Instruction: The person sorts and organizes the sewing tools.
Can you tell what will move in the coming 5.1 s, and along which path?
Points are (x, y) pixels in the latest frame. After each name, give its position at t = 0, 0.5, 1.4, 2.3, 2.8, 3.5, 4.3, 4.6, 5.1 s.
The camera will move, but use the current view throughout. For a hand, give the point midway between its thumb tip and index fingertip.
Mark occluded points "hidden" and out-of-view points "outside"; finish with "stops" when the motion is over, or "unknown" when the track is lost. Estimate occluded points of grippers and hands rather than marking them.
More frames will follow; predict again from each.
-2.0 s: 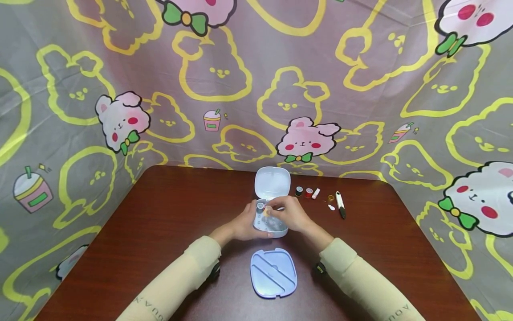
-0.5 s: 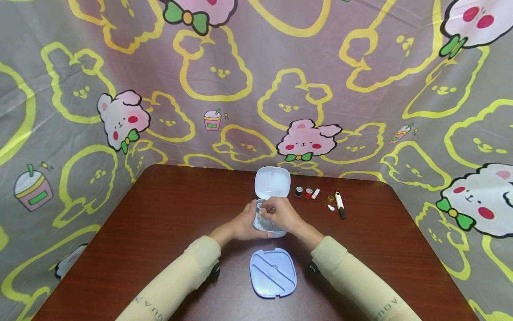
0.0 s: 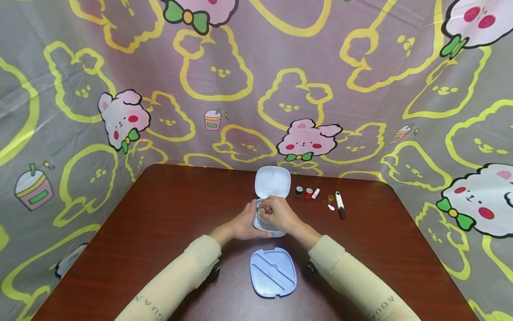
right hand: (259, 213) (259, 214) (259, 214) (262, 213) (269, 212) (280, 210) (292, 207) (300, 202) (306, 197)

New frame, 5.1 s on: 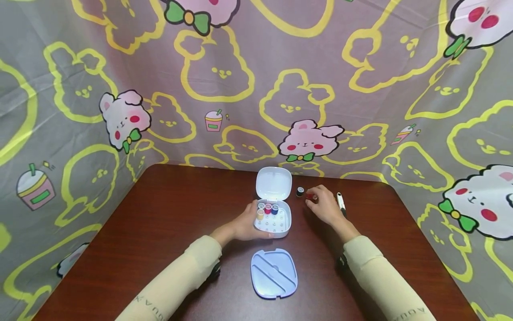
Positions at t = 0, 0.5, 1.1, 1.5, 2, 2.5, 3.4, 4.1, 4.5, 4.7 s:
red thread spool: (310, 196) (310, 194) (309, 196) (307, 197) (305, 199) (303, 203) (294, 204) (286, 206) (278, 210) (277, 211)
right hand: (307, 198) (308, 192) (307, 196) (306, 196) (305, 197) (303, 200) (295, 200) (286, 203) (279, 207) (277, 208)

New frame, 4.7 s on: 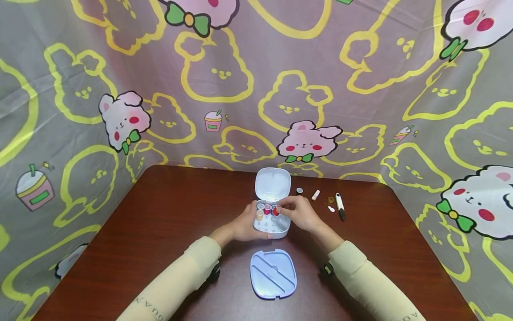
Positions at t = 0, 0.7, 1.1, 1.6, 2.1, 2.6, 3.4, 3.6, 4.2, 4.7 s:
red thread spool: (276, 211) (270, 214) stops
right hand: (276, 208) (270, 212) (268, 213) (266, 213) (265, 215) (264, 215) (271, 212) (272, 213) (279, 210) (285, 210)

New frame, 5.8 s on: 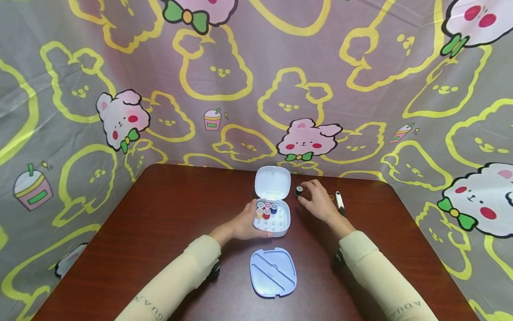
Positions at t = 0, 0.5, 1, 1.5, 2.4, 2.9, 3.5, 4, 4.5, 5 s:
dark green thread spool: (299, 191) (299, 191) (299, 191) (299, 191) (299, 192) (299, 196) (297, 198) (296, 202) (294, 205) (292, 204)
right hand: (300, 191) (302, 188) (301, 185) (301, 186) (298, 190) (298, 193) (296, 196) (297, 200) stops

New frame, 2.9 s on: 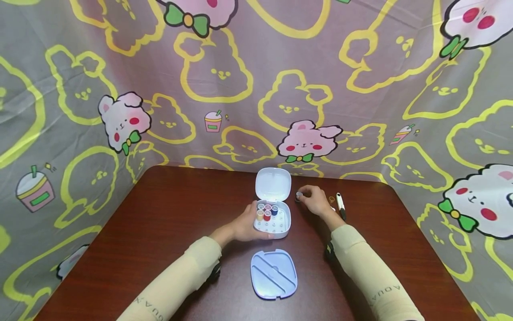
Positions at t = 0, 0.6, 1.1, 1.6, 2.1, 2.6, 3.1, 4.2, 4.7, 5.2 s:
dark green thread spool: (299, 197) (297, 200) (296, 203) (295, 206) (293, 206) (290, 205) (285, 208) (279, 213) (276, 214) (275, 215)
right hand: (298, 194) (297, 198) (297, 201) (296, 203) (294, 202) (292, 201) (285, 204) (278, 210) (275, 212) (274, 214)

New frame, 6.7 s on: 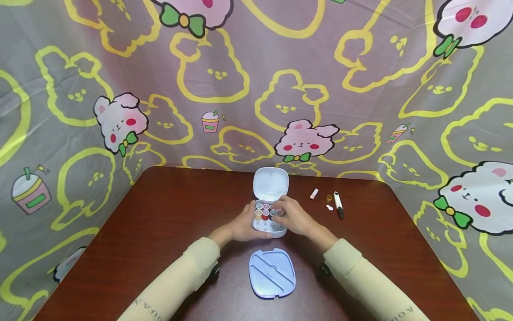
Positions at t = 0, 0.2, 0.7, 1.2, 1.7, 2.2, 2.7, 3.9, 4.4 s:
blue plastic insert tray: (273, 273) (273, 273) (273, 273) (273, 273) (273, 273) (273, 273) (272, 274) (274, 267) (276, 249)
right hand: (270, 214) (270, 215) (269, 220) (268, 231) (265, 243) (261, 259) (263, 267) (265, 261) (266, 241)

